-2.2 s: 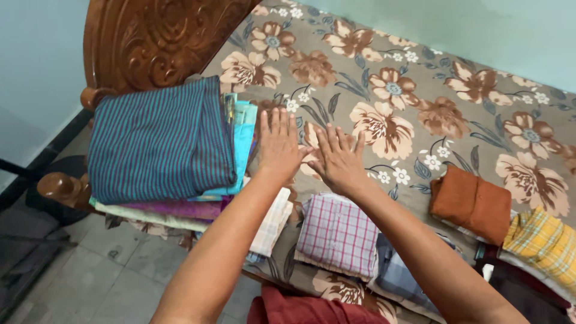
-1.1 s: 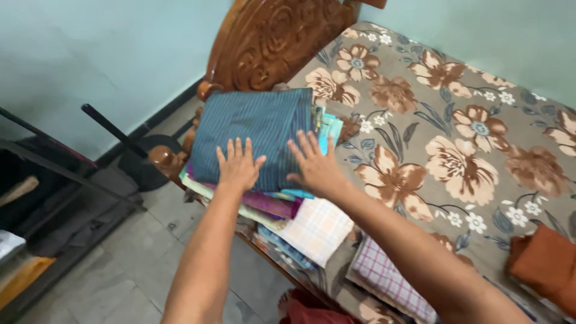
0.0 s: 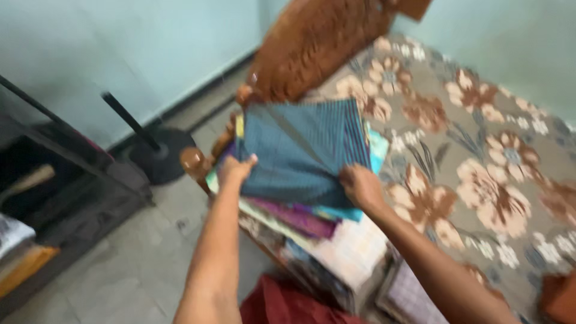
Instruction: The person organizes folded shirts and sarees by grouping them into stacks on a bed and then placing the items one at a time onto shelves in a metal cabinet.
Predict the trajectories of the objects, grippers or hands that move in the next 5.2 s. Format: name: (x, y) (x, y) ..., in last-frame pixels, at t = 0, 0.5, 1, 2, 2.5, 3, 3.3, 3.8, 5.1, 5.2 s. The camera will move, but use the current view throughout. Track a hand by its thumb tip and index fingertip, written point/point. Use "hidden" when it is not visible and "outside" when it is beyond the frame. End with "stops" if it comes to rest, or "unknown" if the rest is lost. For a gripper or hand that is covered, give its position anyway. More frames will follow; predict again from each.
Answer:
dark teal striped saree: (301, 153) (304, 157) (294, 173) (276, 172) (260, 161) (143, 180) (70, 203) outside outside outside
left hand: (256, 159)/(235, 164) (259, 169)/(250, 175) (241, 191)/(240, 196) (243, 191)/(232, 193) (222, 183)/(207, 184) (104, 226)/(102, 207) (43, 288)/(37, 243) outside outside outside
right hand: (344, 187)/(342, 181) (354, 211)/(359, 221) (347, 200)/(345, 199) (316, 183)/(337, 172) (306, 179)/(313, 159) (221, 182)/(226, 158) (168, 185)/(172, 158) (59, 166)/(71, 143) outside outside

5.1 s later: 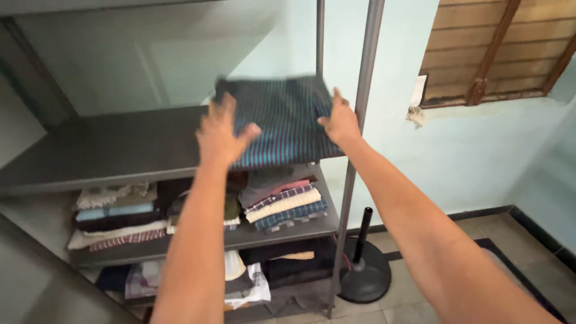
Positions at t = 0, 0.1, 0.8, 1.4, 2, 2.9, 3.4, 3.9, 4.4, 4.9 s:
dark teal striped saree: (277, 120) (266, 124) (249, 138) stops
turquoise saree with gold border: outside outside outside outside outside outside outside outside (278, 127) (243, 117)
left hand: (257, 132)/(227, 95) (266, 157)/(247, 123) (378, 251)/(392, 225) outside outside outside outside outside/(379, 290) (171, 156)/(162, 119) (236, 170)/(224, 129)
right hand: (315, 118)/(331, 88) (302, 132)/(312, 108) (396, 248)/(386, 243) outside outside outside outside outside (373, 124)/(373, 98) (277, 146)/(280, 114)

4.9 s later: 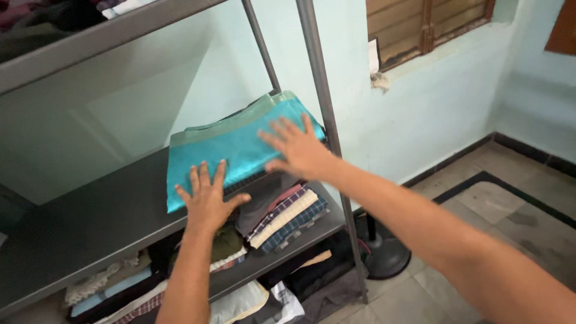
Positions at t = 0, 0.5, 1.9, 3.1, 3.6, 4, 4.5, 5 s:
turquoise saree with gold border: (239, 148) (234, 159) hidden hidden (223, 174) stops
purple and green saree with gold motifs: hidden hidden outside outside outside outside (126, 136) (166, 138)
left hand: (244, 197)/(220, 163) (242, 186)/(224, 165) outside/(533, 321) outside outside/(444, 305) outside (74, 179)/outside (185, 202)/(166, 174)
right hand: (275, 163)/(269, 134) (286, 172)/(261, 151) outside outside outside (482, 240)/(456, 188) (280, 87)/(277, 43) (276, 185)/(265, 145)

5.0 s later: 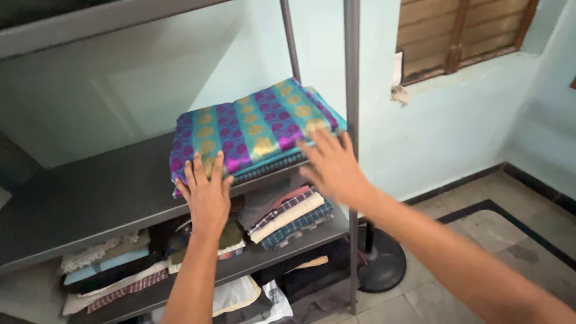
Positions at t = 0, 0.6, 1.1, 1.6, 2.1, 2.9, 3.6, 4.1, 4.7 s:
purple and green saree with gold motifs: (252, 128) (301, 141) stops
pink silk saree: outside outside outside outside outside (512, 318) (167, 84) (221, 101) (221, 101)
left hand: (230, 179)/(219, 155) (411, 246)/(407, 214) outside outside outside outside (119, 155)/(101, 135) (179, 150)/(137, 133) (439, 287)/(439, 244)
right hand: (303, 173)/(300, 143) outside outside outside outside outside (265, 79)/(267, 48) (263, 136)/(265, 95) (442, 294)/(461, 250)

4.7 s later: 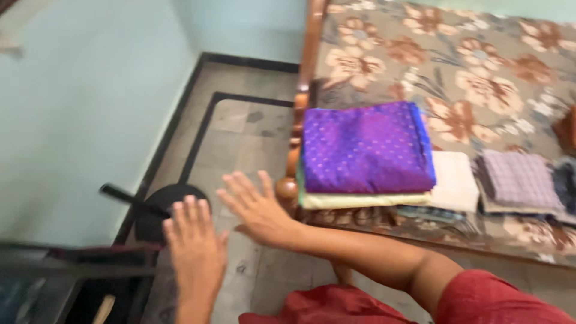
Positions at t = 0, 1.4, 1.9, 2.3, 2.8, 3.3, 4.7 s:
violet dotted saree: (364, 148) (370, 173) (390, 182) (402, 189) (323, 191) hidden hidden
left hand: (228, 233)/(202, 202) (321, 212)/(311, 218) (332, 211)/(330, 210) (337, 215)/(336, 209) (254, 298)/(242, 266) unknown
right hand: (235, 230)/(220, 190) (421, 198)/(423, 196) (436, 200)/(437, 201) (450, 207)/(445, 204) (384, 168)/(375, 156) outside (315, 261)/(303, 226)

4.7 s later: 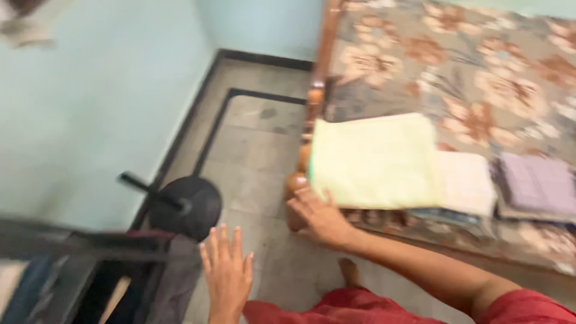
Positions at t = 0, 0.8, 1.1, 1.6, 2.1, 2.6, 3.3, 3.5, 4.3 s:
pale green saree: (373, 162) (355, 178) (365, 173) (362, 177) (370, 175) (380, 199) (315, 163) (189, 248) hidden
left hand: (252, 253)/(236, 225) (309, 215)/(301, 219) (319, 192)/(314, 196) (316, 205)/(309, 204) (319, 202)/(313, 203) (321, 229)/(321, 223) (236, 251)/(234, 231) outside unknown
right hand: (303, 234)/(295, 202) (401, 203)/(422, 189) (410, 195)/(412, 190) (417, 205)/(424, 196) (420, 210)/(445, 195) (440, 208)/(425, 218) (380, 160)/(371, 145) (311, 180)/(293, 157) unknown

